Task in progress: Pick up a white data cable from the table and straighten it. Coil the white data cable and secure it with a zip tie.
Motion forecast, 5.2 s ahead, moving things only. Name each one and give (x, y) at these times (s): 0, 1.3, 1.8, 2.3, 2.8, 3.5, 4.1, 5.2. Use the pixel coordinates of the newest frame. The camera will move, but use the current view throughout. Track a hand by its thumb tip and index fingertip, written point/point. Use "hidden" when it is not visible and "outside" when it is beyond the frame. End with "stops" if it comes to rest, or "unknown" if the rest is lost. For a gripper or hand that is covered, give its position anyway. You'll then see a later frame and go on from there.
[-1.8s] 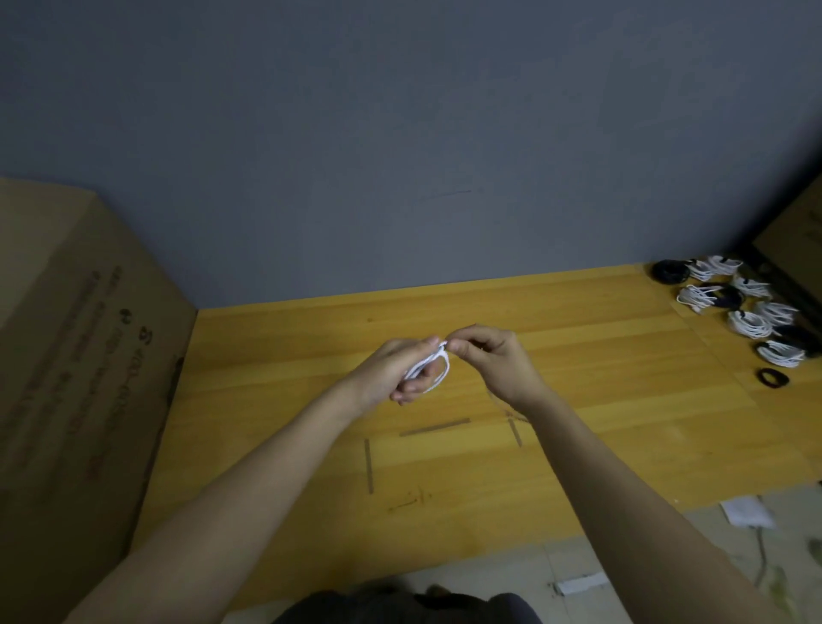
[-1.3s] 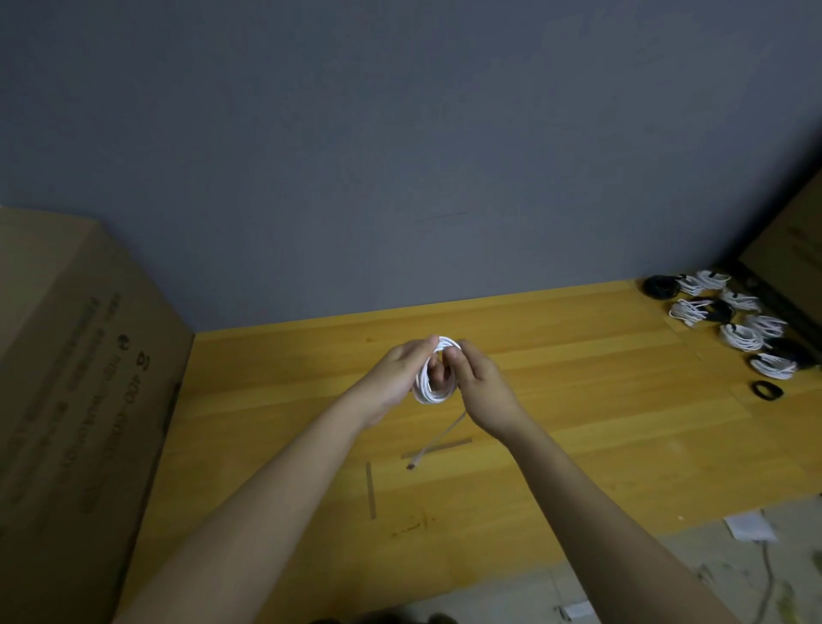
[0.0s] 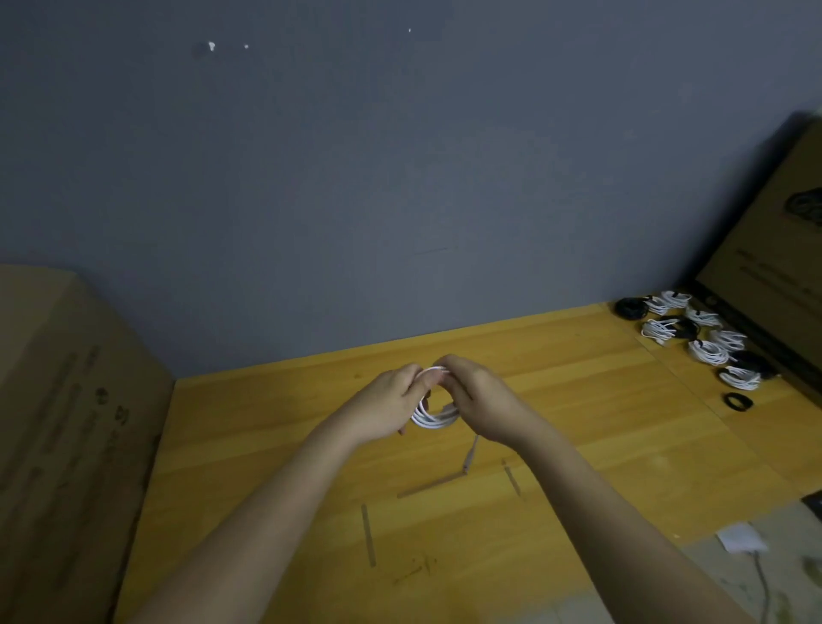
white data cable: (435, 399) (438, 389) (549, 408) (747, 485) (788, 433) (803, 419) (785, 384) (799, 368)
black cable tie strap: (737, 401) (737, 401) (737, 401) (737, 401) (737, 401) (742, 397) (756, 373) (755, 354)
left hand: (439, 368)/(427, 393) (427, 365)/(435, 384) (544, 394)/(544, 410) (732, 467)/(752, 480) (788, 418)/(781, 420) (747, 402)/(736, 396) (765, 375)/(773, 379) (759, 355)/(756, 351)
right hand: (435, 370)/(430, 379) (447, 365)/(430, 373) (568, 388)/(550, 390) (756, 467)/(739, 462) (787, 422)/(787, 431) (800, 411)/(807, 417) (778, 371)/(761, 375) (789, 357)/(783, 356)

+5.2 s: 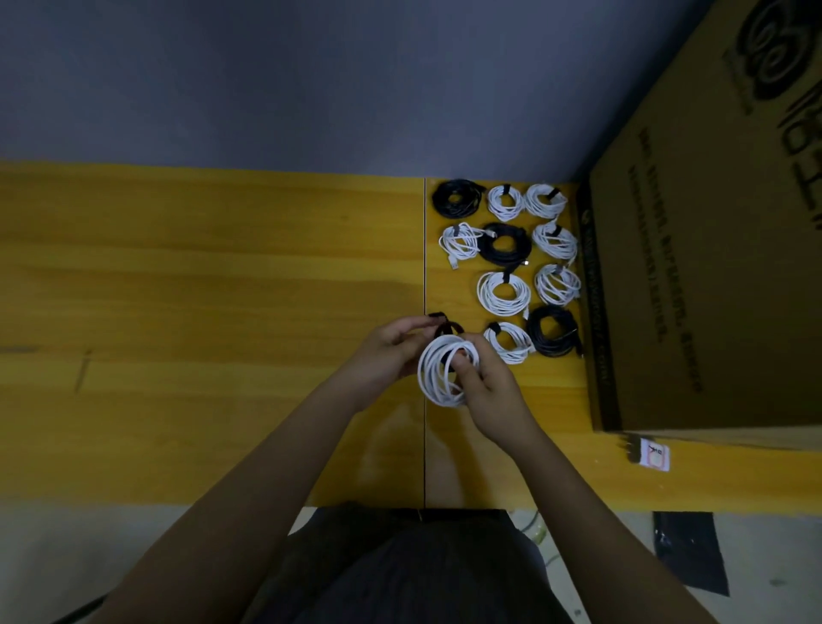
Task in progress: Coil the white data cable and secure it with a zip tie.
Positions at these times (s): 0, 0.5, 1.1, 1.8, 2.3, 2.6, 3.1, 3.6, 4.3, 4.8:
white data cable: (447, 371) (453, 369) (480, 345) (471, 361) (491, 362) (476, 332) (429, 327) (430, 336) (446, 334) (441, 333)
black cable tie strap: (443, 323) (446, 317) (452, 303) (448, 307) (436, 314) (442, 289) (430, 285) (435, 292) (449, 291) (460, 276)
left hand: (433, 328)/(446, 319) (436, 325)/(440, 311) (450, 344)/(461, 336) (441, 336)/(451, 322) (408, 317)/(408, 316) (421, 330)/(419, 330) (423, 315)/(428, 303) (413, 316)/(440, 320) (434, 295)/(451, 309) (436, 293)/(435, 325)
right hand: (450, 348)/(438, 345) (458, 350)/(446, 345) (482, 321)/(461, 333) (472, 338)/(445, 343) (483, 336)/(462, 351) (472, 303)/(445, 301) (431, 304)/(419, 288) (448, 316)/(426, 287) (444, 314)/(454, 271) (443, 298)/(450, 292)

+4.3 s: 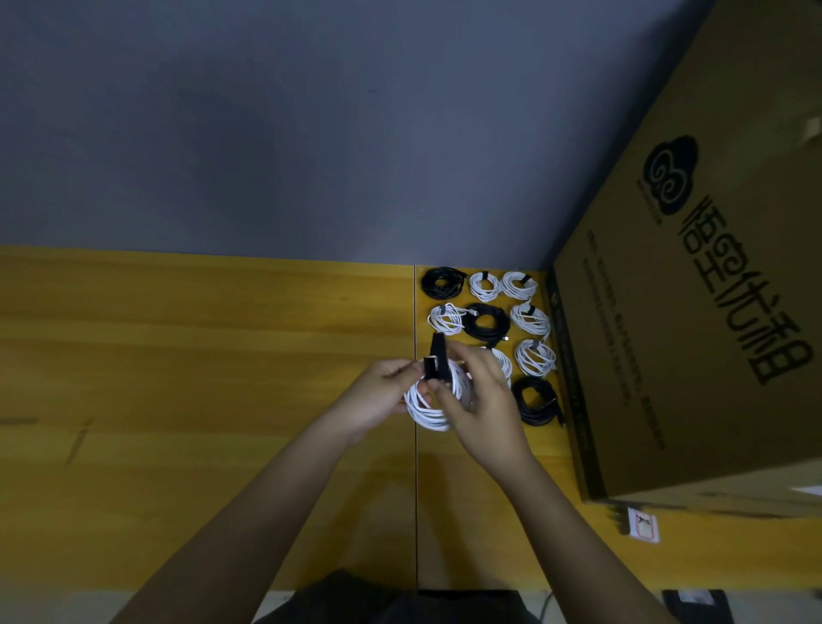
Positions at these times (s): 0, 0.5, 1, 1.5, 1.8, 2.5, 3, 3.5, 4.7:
white data cable: (435, 396) (431, 395) (415, 393) (420, 391) (415, 405) (410, 397) (404, 388) (413, 375) (432, 381)
black cable tie strap: (437, 359) (446, 346) (440, 349) (445, 341) (436, 354) (427, 339) (405, 337) (417, 360) (439, 383)
left hand: (424, 362)/(439, 374) (426, 360)/(425, 389) (415, 370)/(420, 355) (419, 372)/(424, 359) (406, 381)/(425, 372) (397, 373)/(410, 361) (401, 358)/(393, 372) (413, 347)/(423, 348) (418, 332)/(429, 340)
right hand: (433, 378)/(441, 342) (431, 364)/(437, 359) (423, 363)/(422, 364) (438, 355)/(438, 369) (455, 320)/(447, 333) (429, 303)/(433, 325) (399, 322)/(416, 343) (412, 385)/(427, 391) (436, 362)/(435, 349)

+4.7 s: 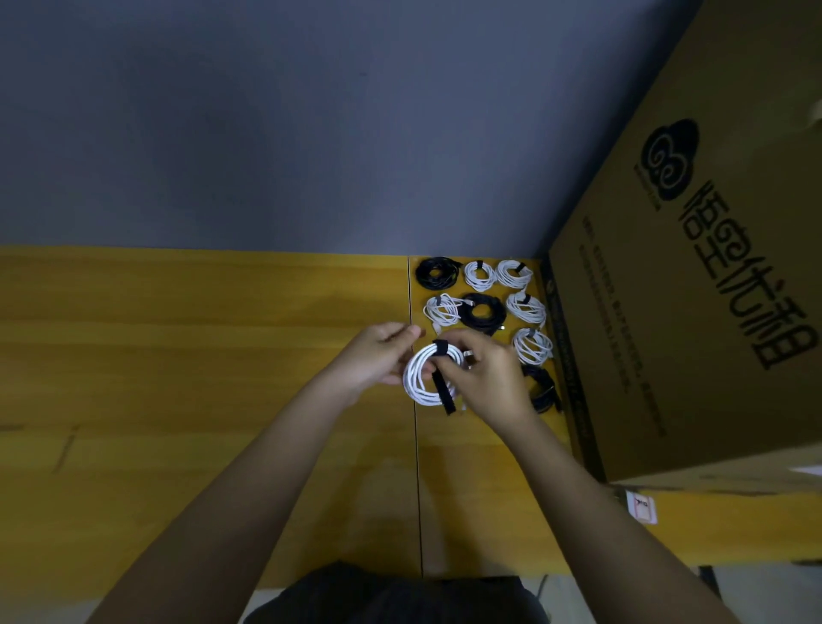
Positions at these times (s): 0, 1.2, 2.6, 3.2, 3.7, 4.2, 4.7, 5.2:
white data cable: (434, 374) (427, 403) (431, 403) (438, 401) (455, 418) (446, 384) (438, 381) (450, 374)
black cable tie strap: (442, 377) (417, 380) (426, 361) (435, 370) (446, 393) (432, 368) (430, 367) (452, 359)
left hand: (419, 325)/(429, 333) (417, 370)/(426, 357) (426, 342)/(429, 348) (442, 370)/(434, 359) (451, 403)/(450, 392) (438, 371)/(437, 368) (451, 401)/(426, 359) (446, 399)/(439, 351)
right hand: (438, 355)/(436, 342) (418, 383)/(433, 372) (436, 377)/(428, 366) (444, 370)/(440, 368) (458, 389)/(465, 390) (479, 404)/(480, 385) (485, 411)/(487, 398) (490, 409)/(488, 398)

